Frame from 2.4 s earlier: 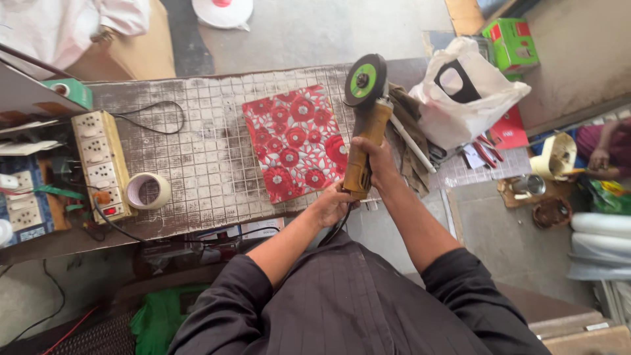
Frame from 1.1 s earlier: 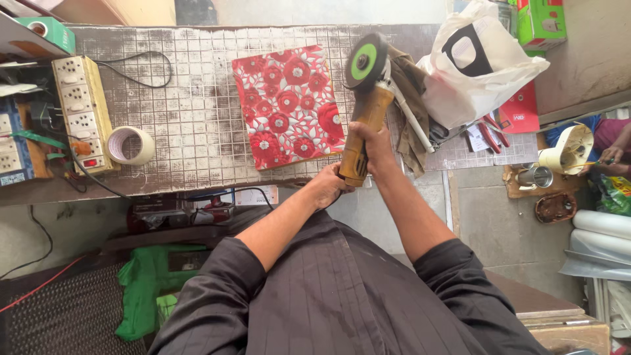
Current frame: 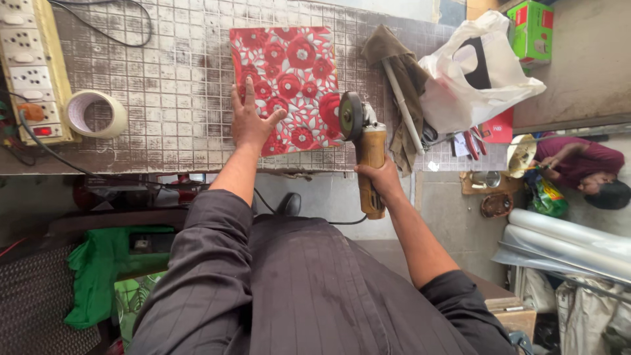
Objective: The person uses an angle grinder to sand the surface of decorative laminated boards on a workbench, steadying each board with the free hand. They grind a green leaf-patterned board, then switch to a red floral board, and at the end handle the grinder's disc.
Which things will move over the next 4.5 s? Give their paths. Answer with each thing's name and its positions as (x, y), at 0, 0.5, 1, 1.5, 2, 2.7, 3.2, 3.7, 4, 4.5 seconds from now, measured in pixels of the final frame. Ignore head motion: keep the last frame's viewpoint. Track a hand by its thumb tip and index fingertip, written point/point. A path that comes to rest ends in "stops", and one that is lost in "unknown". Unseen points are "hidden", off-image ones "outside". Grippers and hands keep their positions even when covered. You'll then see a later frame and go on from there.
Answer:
yellow angle grinder with green disc: (369, 151) (365, 151) (365, 153) (364, 153) (365, 151) (364, 143) (364, 133) (364, 124) (363, 117) (362, 108)
right hand: (357, 170)/(367, 158) (353, 170)/(364, 158) (353, 172)/(362, 160) (352, 172)/(363, 161) (353, 169)/(364, 159) (352, 160)/(362, 151) (351, 151)/(362, 143) (351, 141)/(360, 134) (350, 135)/(358, 128) (349, 125)/(358, 117)

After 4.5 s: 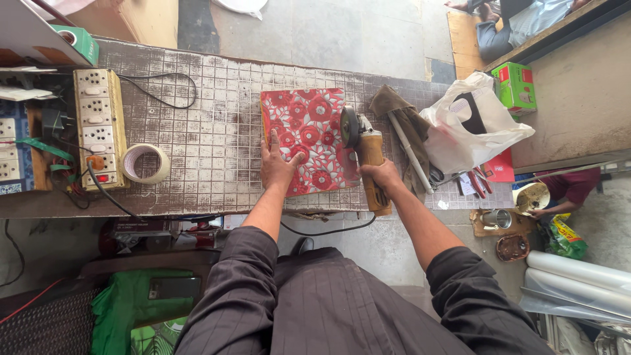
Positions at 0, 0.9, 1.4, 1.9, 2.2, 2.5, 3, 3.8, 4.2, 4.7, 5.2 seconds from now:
yellow angle grinder with green disc: (371, 155) (367, 133) (365, 123) (368, 129) (371, 144) (376, 162) (381, 179) (384, 192) (383, 193) (380, 188) (379, 185)
right hand: (360, 170)/(367, 163) (356, 148)/(363, 143) (354, 137)/(362, 131) (357, 144)/(363, 140) (362, 159)/(368, 154) (367, 179)/(373, 173) (370, 196)/(378, 189) (373, 208)/(381, 201) (373, 210)/(380, 203) (371, 204)/(378, 200) (370, 202)/(377, 196)

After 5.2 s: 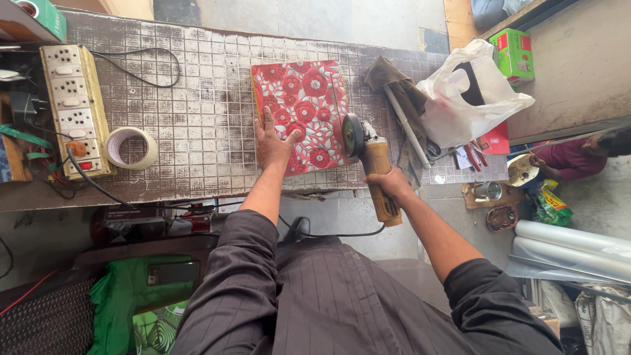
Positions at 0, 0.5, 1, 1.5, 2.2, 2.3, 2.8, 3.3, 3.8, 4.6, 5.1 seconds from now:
yellow angle grinder with green disc: (376, 163) (375, 162) (374, 162) (373, 160) (370, 158) (369, 159) (367, 156) (367, 158) (368, 160) (367, 153) (367, 148)
left hand: (301, 133)/(263, 105) (302, 133)/(264, 105) (301, 134)/(260, 106) (301, 134)/(252, 110) (298, 133)/(250, 108) (296, 131)/(249, 113) (295, 134)/(249, 121) (289, 82)/(266, 59) (288, 84)/(269, 66) stops

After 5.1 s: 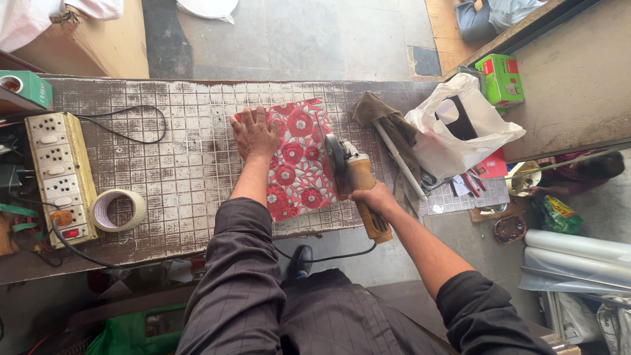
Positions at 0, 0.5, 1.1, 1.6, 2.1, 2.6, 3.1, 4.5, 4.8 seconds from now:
yellow angle grinder with green disc: (361, 179) (359, 174) (358, 168) (356, 164) (354, 160) (354, 154) (353, 150) (351, 139) (365, 165)
left hand: (278, 121)/(258, 105) (276, 121)/(259, 105) (275, 124)/(251, 95) (286, 166)/(253, 154) (288, 167)/(257, 154) (288, 166)/(257, 153) (288, 167)/(258, 154) (291, 165)/(259, 151) (293, 164)/(261, 149)
right hand: (352, 197)/(359, 191) (351, 191)/(358, 185) (349, 184)/(356, 179) (348, 182)/(356, 180) (347, 177)/(352, 173) (346, 172)/(351, 168) (345, 166)/(350, 162) (343, 154)/(349, 151) (357, 182)/(363, 177)

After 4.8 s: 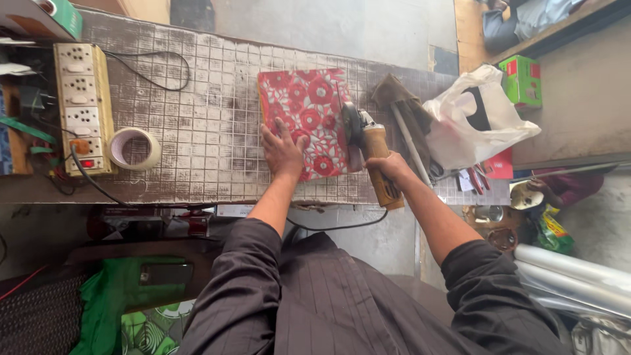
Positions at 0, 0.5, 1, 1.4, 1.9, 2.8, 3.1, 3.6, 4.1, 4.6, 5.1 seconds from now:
yellow angle grinder with green disc: (376, 149) (381, 169) (379, 169) (378, 172) (378, 177) (373, 182) stops
left hand: (305, 137)/(276, 117) (308, 135)/(275, 112) (307, 135)/(273, 111) (307, 135)/(273, 111) (289, 130)/(258, 113) (303, 180)/(270, 143) (304, 180)/(271, 144) (305, 181)/(273, 145) (306, 181)/(274, 146) (306, 181)/(273, 144) (318, 180)/(292, 133)
right hand: (366, 164)/(372, 160) (372, 186)/(380, 179) (368, 186)/(376, 179) (367, 191)/(377, 183) (367, 193)/(374, 184) (360, 197)/(368, 189) stops

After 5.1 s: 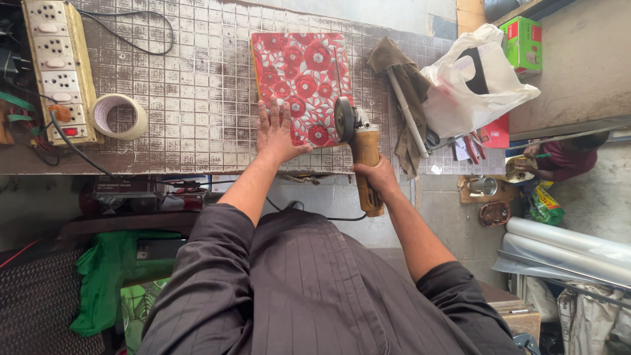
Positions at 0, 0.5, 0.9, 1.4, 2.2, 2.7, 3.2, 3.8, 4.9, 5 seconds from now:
yellow angle grinder with green disc: (365, 151) (364, 152) (365, 152) (365, 153) (370, 142) (358, 139) (358, 136) (345, 145) (271, 97) (271, 98)
left hand: (313, 151)/(285, 102) (313, 152)/(285, 102) (313, 152)/(286, 103) (314, 153)/(287, 104) (331, 173)/(317, 147) (344, 199)/(346, 192) (330, 187)/(336, 186) (337, 179)/(334, 182) (277, 144)/(253, 138) (278, 141)/(263, 137)
right hand: (353, 168)/(364, 158) (352, 168)/(363, 159) (353, 168)/(363, 159) (353, 169)/(363, 161) (363, 151)/(352, 155) (354, 143)/(343, 148) (355, 136)/(339, 140) (349, 144)/(323, 148) (365, 223)/(355, 224) (364, 230)/(359, 231)

